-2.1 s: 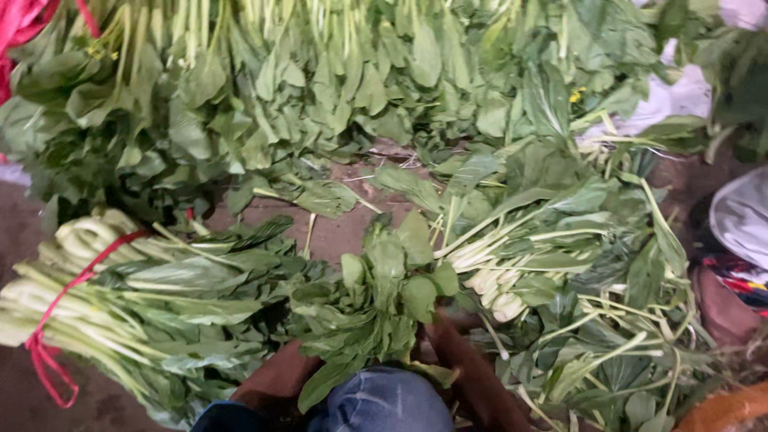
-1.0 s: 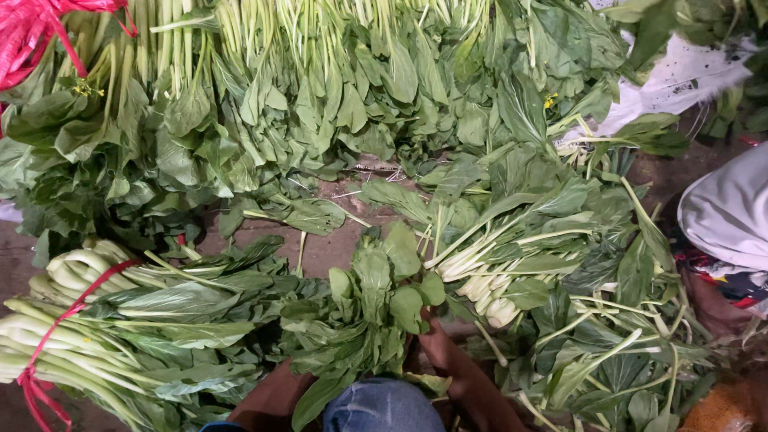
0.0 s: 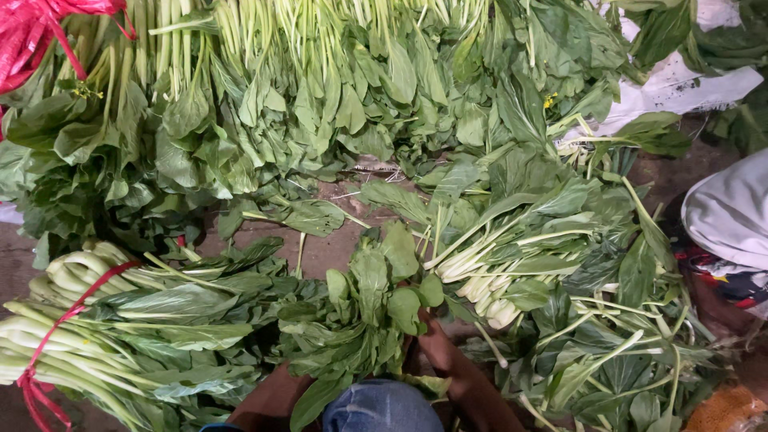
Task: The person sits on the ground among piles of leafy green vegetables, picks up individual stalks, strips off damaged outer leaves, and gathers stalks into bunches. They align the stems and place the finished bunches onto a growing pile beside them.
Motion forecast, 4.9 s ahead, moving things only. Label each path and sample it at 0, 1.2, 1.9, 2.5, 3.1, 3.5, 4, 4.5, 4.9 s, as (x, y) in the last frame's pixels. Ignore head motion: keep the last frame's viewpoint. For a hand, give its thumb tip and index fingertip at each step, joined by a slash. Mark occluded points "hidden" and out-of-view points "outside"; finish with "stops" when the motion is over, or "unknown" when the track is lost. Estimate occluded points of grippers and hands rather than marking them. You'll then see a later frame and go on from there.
large bunch of leafy greens: (364, 310) (361, 320) (349, 301) (550, 166) (541, 215) (576, 165) (604, 152) (601, 139) (624, 154)
right hand: (416, 317)/(399, 304) (407, 330)/(396, 314) (369, 305)/(371, 280) (519, 214)/(499, 212) (519, 246)/(496, 247) (543, 218)/(520, 216) (562, 216)/(540, 215) (562, 207)/(540, 207) (581, 219)/(561, 217)

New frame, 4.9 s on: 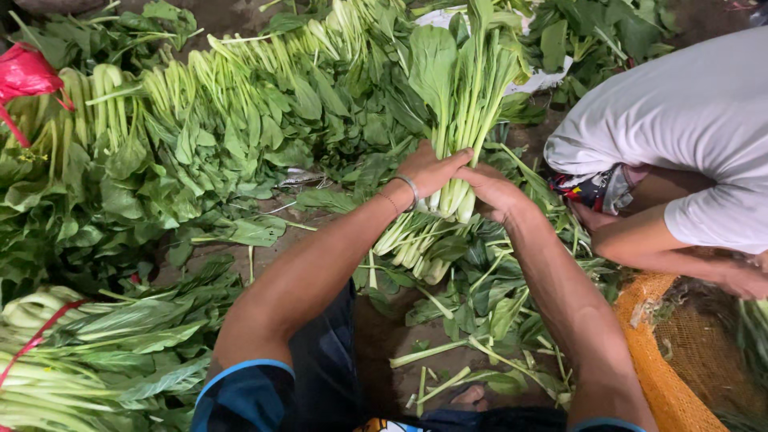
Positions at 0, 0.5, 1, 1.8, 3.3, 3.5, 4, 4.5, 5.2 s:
large bunch of leafy greens: (464, 114) (448, 111) (449, 112) (451, 114) stops
right hand: (452, 168)/(445, 175) (438, 165)/(433, 175) stops

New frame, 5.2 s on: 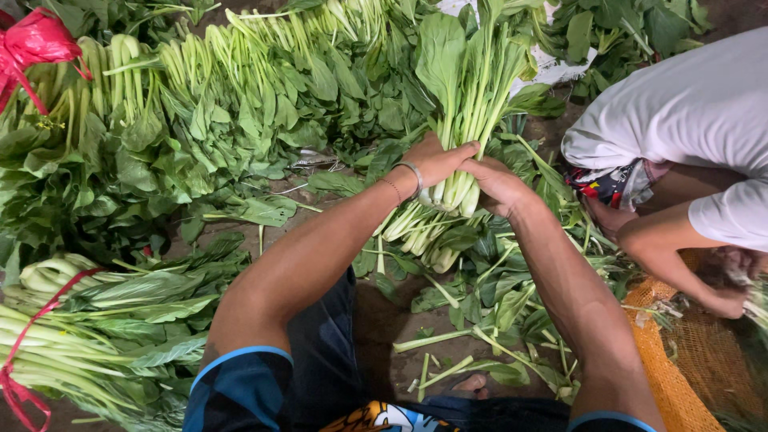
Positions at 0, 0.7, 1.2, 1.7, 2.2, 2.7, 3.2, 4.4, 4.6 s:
large bunch of leafy greens: (470, 104) (470, 106) (468, 106) (469, 107) (468, 107) (467, 107) (465, 66) (435, 20) (443, 20)
left hand: (478, 147)/(429, 145) (478, 147)/(428, 144) (477, 147)/(426, 145) (478, 148)/(430, 148) (477, 149)/(429, 147) (476, 149)/(428, 148) (449, 101)/(432, 102) (432, 100)/(392, 49) (436, 100)/(395, 51)
right hand: (457, 160)/(446, 163) (457, 160)/(447, 164) (457, 161)/(446, 164) (455, 161)/(445, 164) (454, 162)/(444, 165) (454, 162)/(444, 165) (429, 119)/(409, 118) (412, 57)/(389, 48) (414, 58)/(397, 51)

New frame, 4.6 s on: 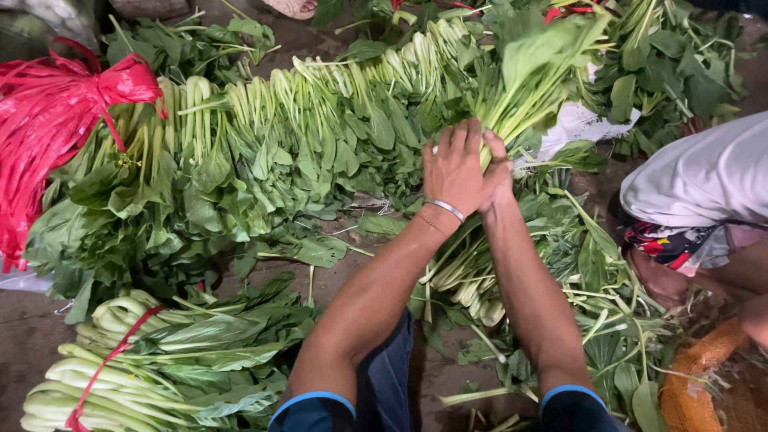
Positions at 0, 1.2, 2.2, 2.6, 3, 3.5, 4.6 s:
large bunch of leafy greens: (522, 96) (555, 104) (560, 100) (559, 96) (559, 98) (557, 102) (555, 104)
left hand: (508, 167)/(472, 120) (545, 177)/(506, 123) stops
right hand: (490, 128)/(470, 117) (523, 136)/(510, 133) stops

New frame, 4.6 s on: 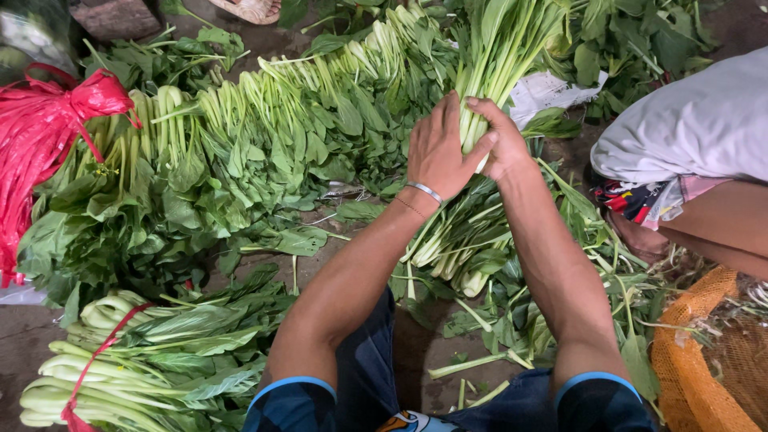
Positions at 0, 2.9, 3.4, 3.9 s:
small bunch of leafy greens: hidden hidden (444, 254) (462, 266)
right hand: (473, 101)/(464, 102) (497, 286)/(494, 282) (421, 272)/(423, 278) (454, 299)/(460, 309)

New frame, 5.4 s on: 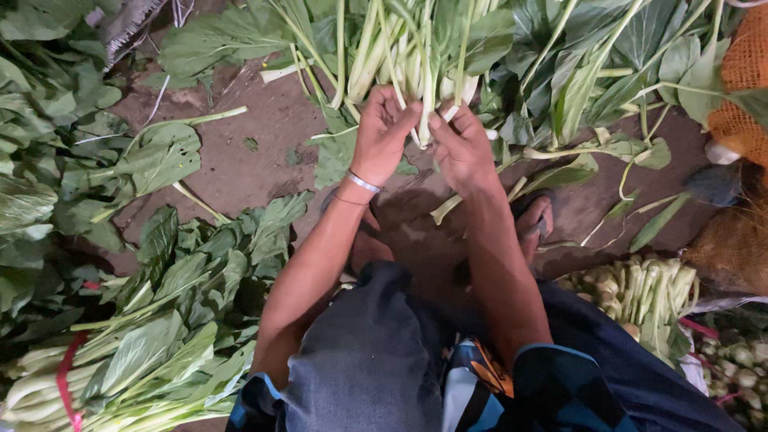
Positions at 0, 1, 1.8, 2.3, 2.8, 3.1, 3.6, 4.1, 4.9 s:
small bunch of leafy greens: (414, 60) (228, 47) (250, 46) (255, 61) (268, 58) (299, 70) (305, 49) (271, 61) (288, 71)
thick leafy green stalk: hidden (372, 54) (412, 30) (668, 28) (406, 41) (280, 47) (296, 59) (264, 63) (283, 72)
pale leafy green stalk: hidden hidden hidden hidden hidden hidden (394, 26) (399, 35) (522, 3)
left hand: (418, 103)/(409, 99) (211, 9)/(237, 35) (287, 78)/(300, 80) (298, 81)/(309, 84) (309, 75)/(323, 76) (329, 83)/(349, 90) (326, 84)/(350, 72) (293, 75)/(305, 59) (311, 86)/(324, 76)
right hand: (434, 118)/(434, 103) (682, 49)/(681, 32) (361, 116)/(382, 86) (695, 83)/(755, 43) (613, 99)/(762, 46) (353, 105)/(368, 71) (350, 151)/(353, 120) (385, 100)/(431, 56) (471, 59)/(497, 24)

